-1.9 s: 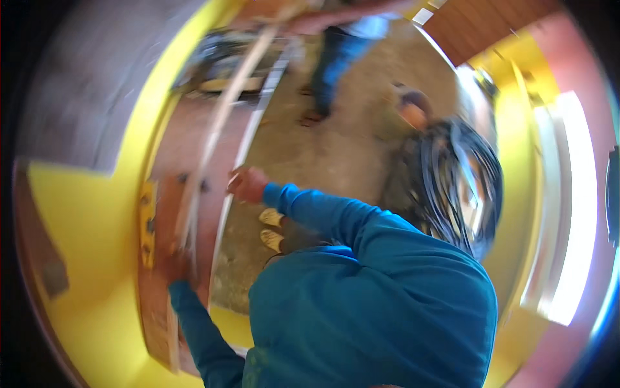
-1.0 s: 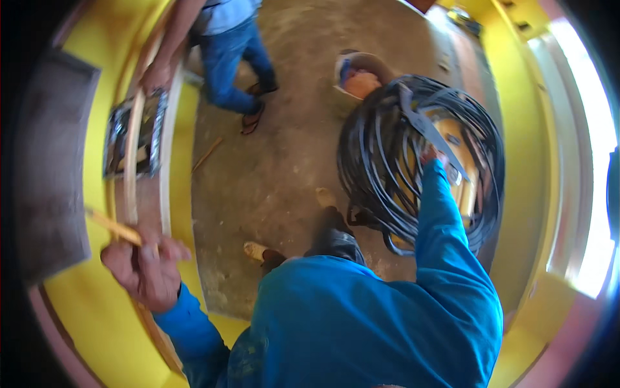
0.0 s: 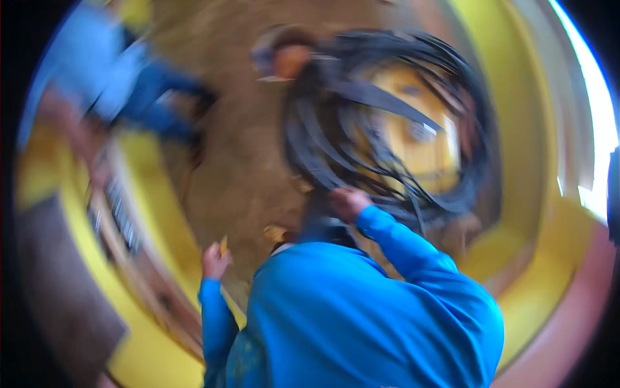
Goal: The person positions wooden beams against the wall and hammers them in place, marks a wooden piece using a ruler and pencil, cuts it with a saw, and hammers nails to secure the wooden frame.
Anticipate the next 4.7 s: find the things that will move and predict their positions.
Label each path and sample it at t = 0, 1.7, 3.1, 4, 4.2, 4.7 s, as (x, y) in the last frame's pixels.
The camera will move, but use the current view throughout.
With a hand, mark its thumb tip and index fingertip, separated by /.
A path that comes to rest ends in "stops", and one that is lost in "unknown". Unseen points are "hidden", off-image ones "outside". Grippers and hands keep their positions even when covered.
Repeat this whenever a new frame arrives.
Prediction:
yellow pencil: (224, 245) hidden (258, 276) hidden hidden hidden
metal try square: hidden hidden (129, 116) (179, 186) (173, 238) (179, 286)
long wooden plank: (131, 267) (131, 267) (131, 267) (131, 267) (131, 267) (143, 321)
left hand: (230, 250)/(226, 251) (364, 316)/(366, 317) (255, 266)/(265, 272) (219, 250)/(210, 251) (204, 259)/(189, 262) (211, 284)/(214, 278)
right hand: (334, 201)/(335, 200) (199, 213)/(195, 209) (142, 114)/(136, 107) (146, 174)/(133, 169) (138, 219)/(132, 220) (151, 281)/(138, 282)

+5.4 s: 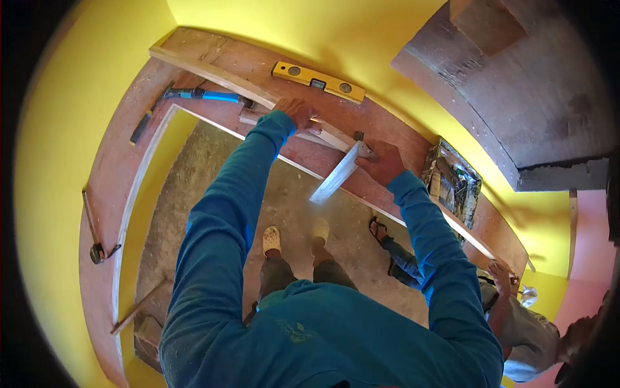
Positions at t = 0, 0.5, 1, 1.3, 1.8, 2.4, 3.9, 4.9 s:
yellow pencil: (316, 120) (321, 123) (315, 135) (314, 133) (298, 176) (325, 165) (334, 154) hidden
metal try square: (340, 172) (334, 163) (333, 166) (332, 165) (333, 167) (344, 159) (345, 153) (406, 144)
long wooden plank: (344, 142) (335, 143) (324, 148) (322, 146) (328, 146) (334, 147) (331, 141) (424, 192)
left hand: (316, 129)/(317, 110) (322, 128)/(321, 119) (320, 136)/(316, 124) (317, 135)/(311, 125) (312, 167)/(312, 162) (330, 161)/(331, 153) (331, 157)/(332, 157) unknown
right hand: (358, 158)/(364, 140) (351, 145)/(355, 130) (345, 151)/(349, 135) (342, 149)/(347, 136) (350, 152)/(355, 138) (352, 153)/(357, 136) (351, 150)/(356, 134) (434, 160)/(436, 162)

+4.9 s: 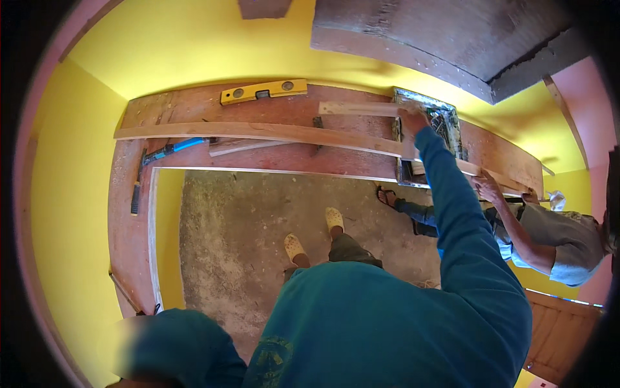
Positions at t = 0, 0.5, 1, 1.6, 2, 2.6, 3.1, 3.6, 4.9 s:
metal try square: (366, 109) (345, 88) (340, 101) stops
hand saw with dark handle: hidden hidden hidden (404, 375) (399, 359) (420, 345) (340, 312) (235, 230) (269, 205)
long wooden plank: (344, 140) (344, 140) (344, 140) (344, 140) (344, 140) (344, 140) (344, 140) (328, 127) (302, 127)
right hand: (400, 110)/(404, 112) (378, 93)/(380, 88) (350, 181)/(353, 165) (391, 319)/(389, 322) (386, 353)/(402, 360) (407, 344)/(421, 342) (315, 294)/(312, 280) (328, 138)/(337, 113) (296, 125)/(310, 125)

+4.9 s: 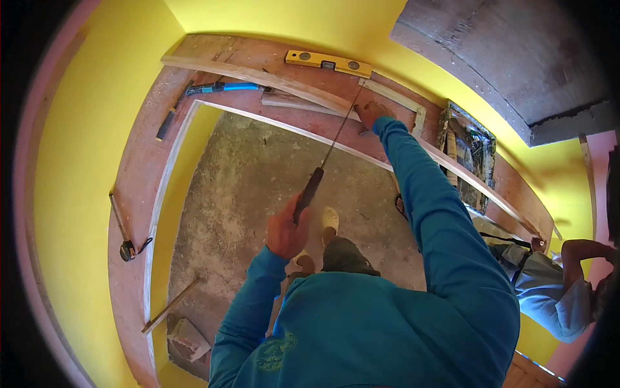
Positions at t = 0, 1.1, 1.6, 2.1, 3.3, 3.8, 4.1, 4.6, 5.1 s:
hand saw with dark handle: (329, 153) (319, 181) (319, 184) (323, 183) (322, 147) (324, 154) (319, 157) (321, 145) (320, 153)
long wooden plank: (353, 111) (353, 112) (357, 113) (364, 115) (353, 114) (359, 110) (359, 110) (358, 109) (362, 112)
left hand: (307, 209)/(303, 193) (307, 224)/(303, 215) (310, 229)/(304, 220) (313, 240)/(303, 224) (324, 198)/(315, 187) (323, 208)/(315, 196) (321, 211)/(312, 201) (323, 195)/(315, 184) (324, 201)/(317, 191)
right hand: (354, 104)/(365, 110) (362, 105)/(370, 112) (363, 106)/(374, 117) (363, 123)/(372, 114) (357, 120)/(365, 111) stops

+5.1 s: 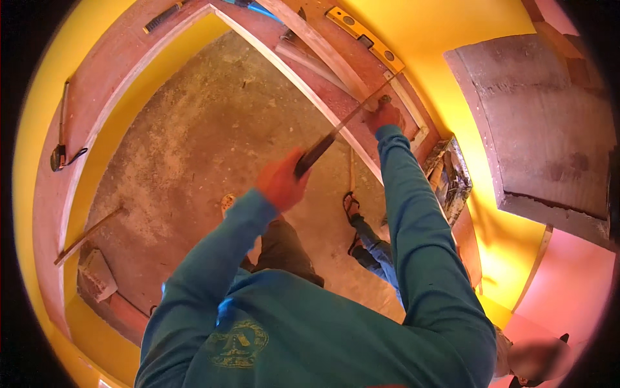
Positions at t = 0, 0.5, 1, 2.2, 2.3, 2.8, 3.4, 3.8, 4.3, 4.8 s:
hand saw with dark handle: (346, 120) (333, 140) (310, 162) (327, 150) (307, 167) (319, 151) (342, 127) (351, 119) (334, 141) (305, 173)
long wooden plank: (368, 101) (373, 101) (374, 104) (377, 98) (381, 100) (378, 99) (374, 94) (367, 93) (371, 96) (371, 98)
left hand: (303, 172)/(298, 158) (291, 191)/(288, 176) (275, 214)/(270, 201) (297, 186)/(295, 172) (270, 216)/(268, 201) (282, 197)/(279, 182) (304, 180)/(300, 165) (309, 175)/(303, 164) (294, 193)/(288, 179) (269, 224)/(266, 209)

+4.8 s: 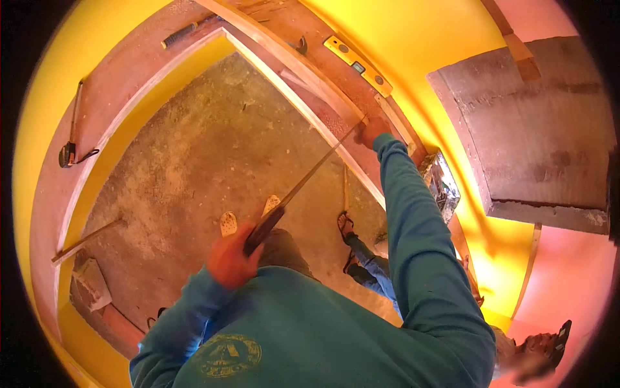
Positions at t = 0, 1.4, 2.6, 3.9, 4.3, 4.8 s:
hand saw with dark handle: (300, 184) (314, 174) (301, 189) (306, 184) (301, 187) (325, 158)
long wooden plank: (356, 117) (361, 113) (363, 114) (362, 113) (359, 108) (360, 105)
left hand: (269, 232)/(264, 219) (282, 218)/(279, 206) (270, 238)/(268, 222) (275, 233)/(271, 215) (271, 235)/(267, 219) (289, 208)/(285, 189)
right hand: (354, 134)/(364, 125) (359, 133)/(366, 119) (364, 136)/(373, 132) (360, 131)/(373, 118) (362, 131)/(374, 112) (362, 131)/(371, 118)

